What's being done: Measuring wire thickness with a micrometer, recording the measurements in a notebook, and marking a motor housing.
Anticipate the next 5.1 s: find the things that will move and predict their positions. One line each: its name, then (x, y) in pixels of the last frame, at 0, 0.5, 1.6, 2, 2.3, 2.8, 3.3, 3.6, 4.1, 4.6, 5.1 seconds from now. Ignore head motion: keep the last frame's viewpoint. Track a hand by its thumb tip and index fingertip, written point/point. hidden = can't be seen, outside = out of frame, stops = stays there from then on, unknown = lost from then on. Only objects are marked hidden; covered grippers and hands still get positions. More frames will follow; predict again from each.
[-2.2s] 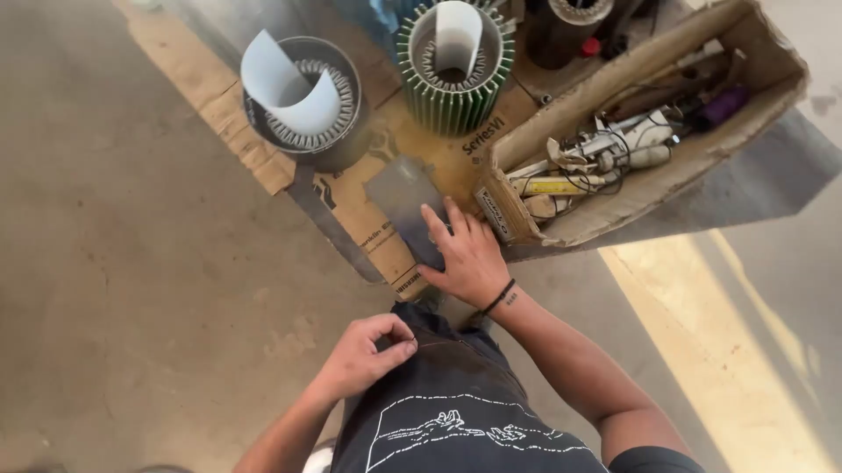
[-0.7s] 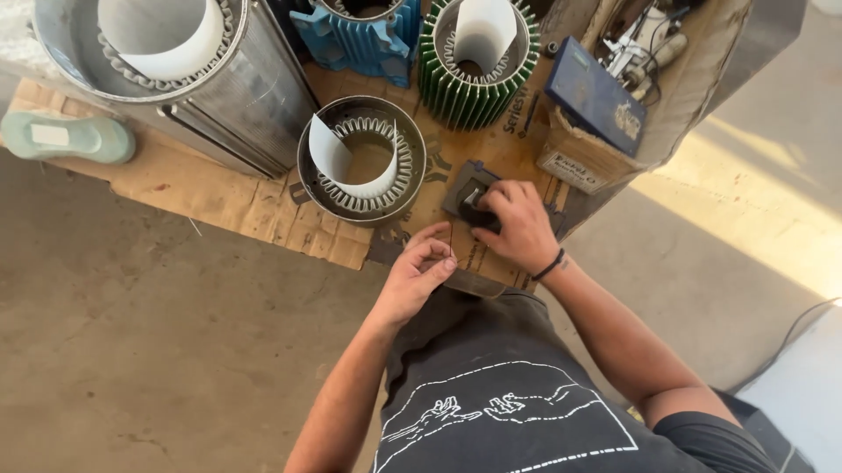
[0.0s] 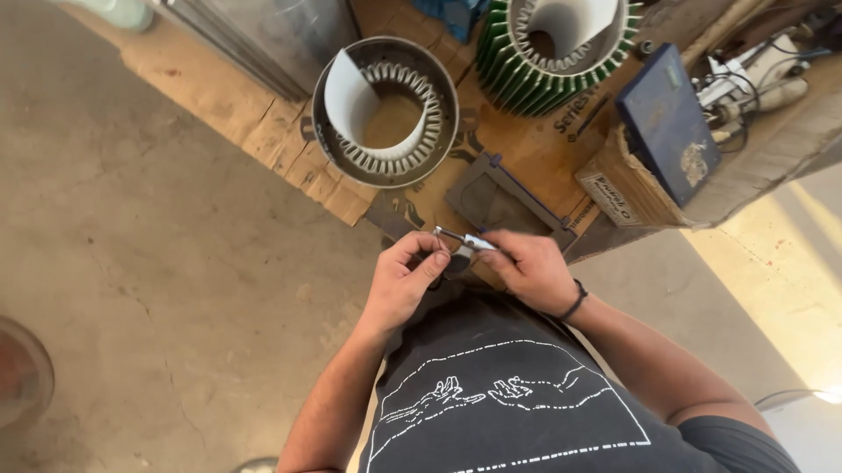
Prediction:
silver micrometer: (467, 243) (441, 245) (427, 243) (425, 251) (426, 254) (430, 258) (426, 262) (424, 261) (421, 260) (425, 265) (417, 259)
thin copper wire with black sleeve: (441, 250) (401, 262) (392, 244) (387, 256) (388, 259) (389, 262) (384, 269) (382, 270) (385, 281) (392, 289) (383, 285)
left hand: (446, 255)/(447, 256) (402, 263)/(404, 267) (397, 245)/(388, 248) (393, 256)/(376, 251) (394, 256)/(380, 233) (395, 259)/(388, 240) (393, 265)/(383, 250) (389, 268)/(381, 250) (383, 277)/(374, 253) (390, 286)/(378, 263) (378, 281)/(368, 261)
right hand: (479, 253)/(481, 241) (453, 257)/(468, 224) (460, 262)/(472, 251) (459, 263)/(472, 255) (459, 265)/(471, 260) (456, 269)/(466, 278) (451, 269)/(462, 273) (455, 269)/(465, 255) (453, 265)/(455, 245) (461, 251)/(461, 250) (468, 247)/(468, 241)

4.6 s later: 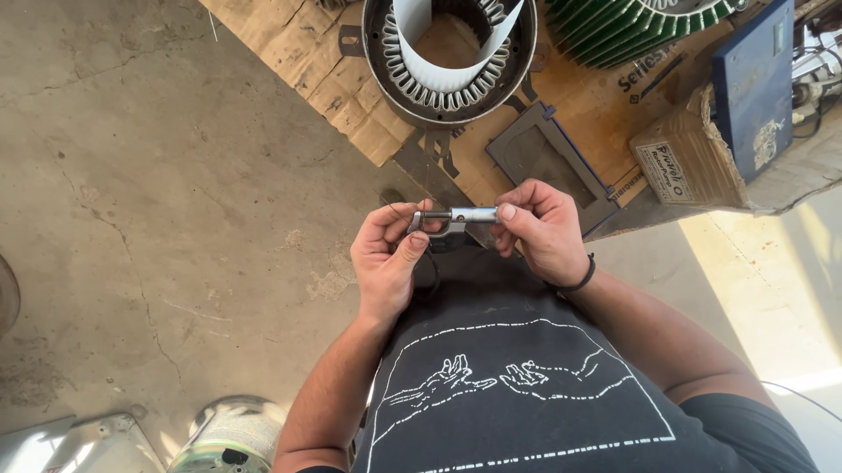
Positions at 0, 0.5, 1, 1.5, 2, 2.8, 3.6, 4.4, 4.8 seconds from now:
right hand: (503, 206)/(500, 205) (514, 202)/(512, 196) (527, 193)/(512, 226) (489, 211)/(482, 200) (495, 199)/(485, 208) (498, 197)/(487, 211) (493, 212)/(492, 208) (520, 195)/(503, 196) (533, 191)/(513, 221)

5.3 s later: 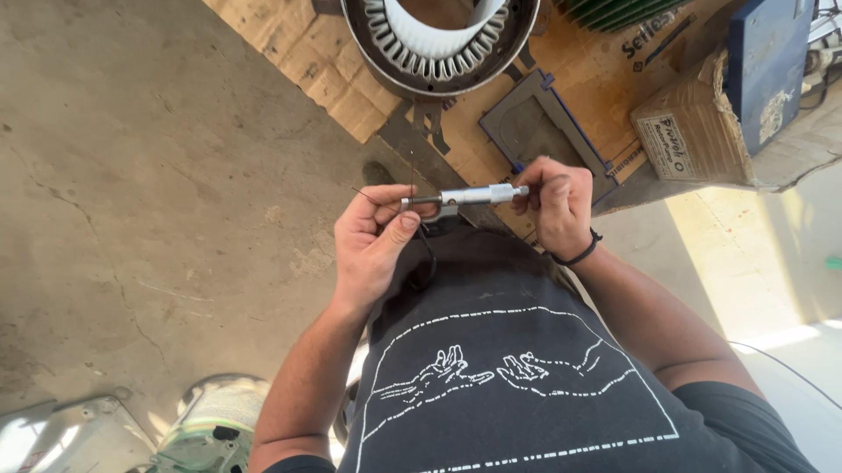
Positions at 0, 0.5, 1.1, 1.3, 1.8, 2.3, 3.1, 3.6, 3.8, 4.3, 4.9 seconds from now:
silver micrometer: (458, 198) (454, 193) (447, 190) (445, 195) (413, 228) (395, 178) (414, 158) (411, 151) (409, 150) (403, 141) (421, 140)
thin copper wire with black sleeve: (418, 222) (416, 220) (409, 216) (404, 220) (354, 257) (339, 198) (371, 172) (369, 172) (368, 171) (357, 154) (371, 157)
left hand: (416, 214)/(411, 189) (414, 210)/(409, 185) (406, 204)/(403, 179) (400, 212)/(399, 185) (354, 270)/(365, 221) (337, 194)/(347, 164) (362, 166)/(368, 135) (362, 156)/(368, 123) (364, 154)/(364, 120) (357, 139)/(355, 117) (378, 154)/(393, 126)
right hand: (569, 182)/(515, 202) (511, 184)/(492, 181) (489, 183)/(481, 183) (488, 189)/(479, 190) (460, 224)/(454, 216) (444, 181)/(442, 175) (473, 142)/(450, 180) (467, 143)/(447, 178) (464, 144)/(443, 173) (455, 145)/(439, 157) (460, 150)/(453, 137)

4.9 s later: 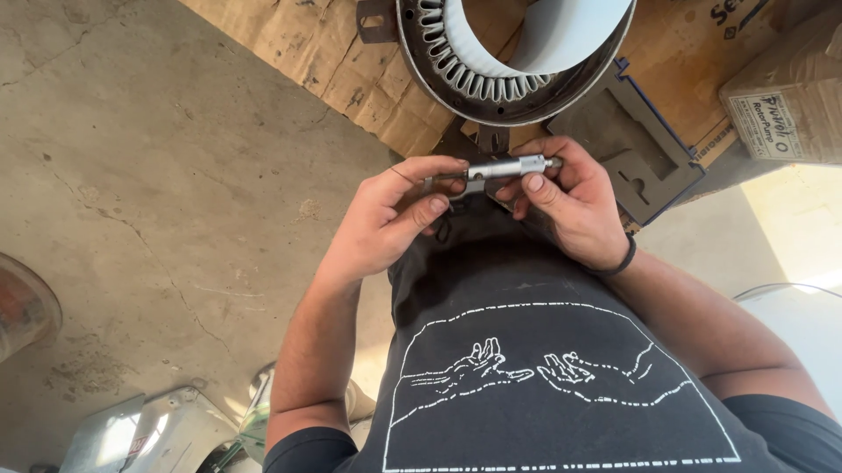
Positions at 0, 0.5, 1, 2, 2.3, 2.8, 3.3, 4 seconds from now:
silver micrometer: (489, 171) (484, 196) (493, 215) (490, 216) (488, 219) (481, 224) (481, 237) (498, 214)
thin copper wire with black sleeve: (441, 201) (451, 221) (457, 240) (460, 250) (460, 253) (456, 261) (451, 271) (458, 245)
left hand: (449, 198)/(461, 164) (454, 224)/(465, 180) (459, 243)/(470, 210) (455, 253)/(469, 206) (456, 258)/(469, 219) (451, 265)/(469, 219) (444, 277)/(468, 234) (457, 247)/(427, 214)
right hand: (531, 174)/(518, 155) (530, 195)/(518, 171) (540, 213)/(528, 191) (532, 205)/(533, 193) (528, 214)/(525, 186) (524, 212)/(524, 178) (527, 222)/(528, 203) (557, 195)/(562, 169)

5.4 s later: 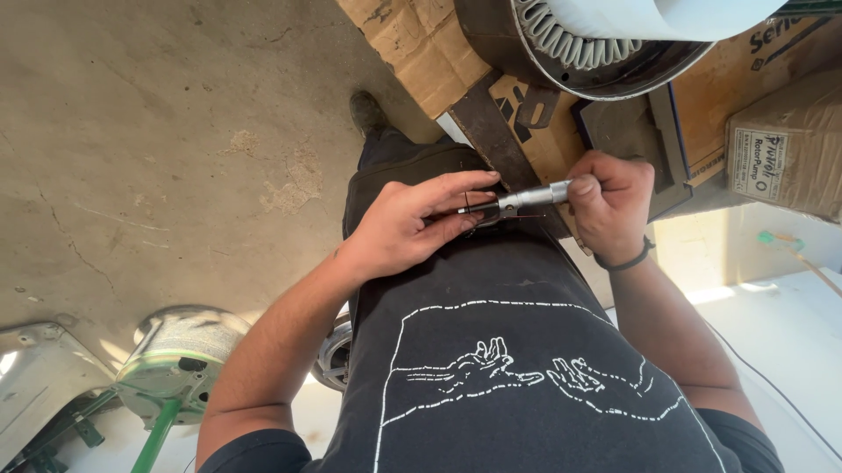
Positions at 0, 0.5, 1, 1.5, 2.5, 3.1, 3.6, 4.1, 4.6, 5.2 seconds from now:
silver micrometer: (520, 201) (517, 194) (526, 197) (524, 196) (506, 164) (503, 143) (518, 151) (539, 160) (532, 166) (534, 185)
thin copper wire with black sleeve: (471, 221) (467, 217) (473, 217) (472, 218) (447, 161) (445, 140) (462, 151) (486, 168) (480, 169) (485, 181)
left hand: (475, 218)/(495, 173) (472, 208)/(493, 156) (469, 203)/(491, 166) (470, 205)/(488, 172) (452, 157)/(429, 143) (443, 138)/(438, 130) unknown
right hand: (572, 174)/(565, 193) (546, 193)/(562, 156) (553, 202)/(570, 173) (555, 195)/(563, 177) (561, 174)/(560, 164) (557, 146)/(556, 144) (567, 138)/(563, 136) (588, 154)/(575, 133) (555, 174)/(562, 151) (568, 197)/(566, 172)

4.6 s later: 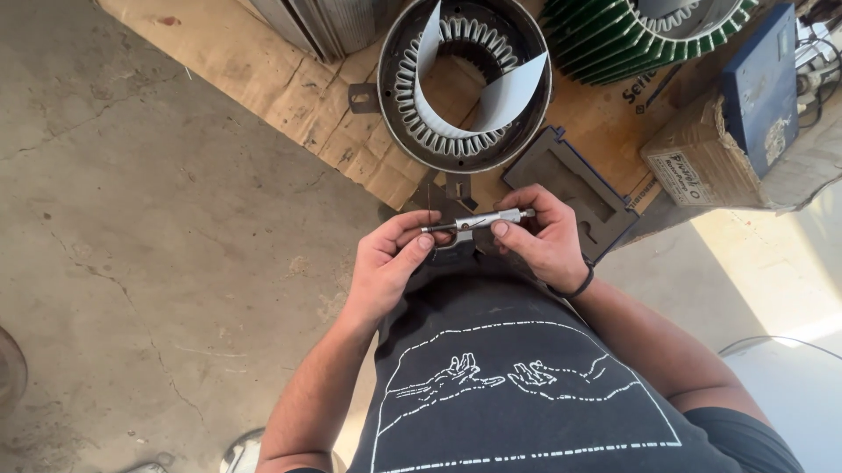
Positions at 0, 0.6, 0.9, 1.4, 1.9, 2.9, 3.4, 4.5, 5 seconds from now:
silver micrometer: (474, 223) (475, 236) (473, 232) (469, 228) (470, 225) (455, 216) stops
thin copper wire with black sleeve: (432, 234) (431, 240) (431, 239) (422, 236) (422, 239) (398, 222) (400, 222) (409, 234) (407, 237)
left hand: (429, 239)/(437, 213) (432, 243)/(440, 225) (432, 245)/(437, 227) (425, 237)/(425, 229) (422, 235)/(409, 239) (409, 219)/(370, 186) (411, 219)/(361, 189) (419, 234)/(383, 204) (413, 236)/(387, 216)
right hand: (496, 226)/(500, 208) (508, 239)/(505, 222) (511, 229)/(504, 216) (502, 227)/(502, 220) (506, 226)/(508, 219) (496, 226)/(504, 219) (492, 224)/(494, 212) (493, 205)/(472, 215) (500, 215)/(482, 208)

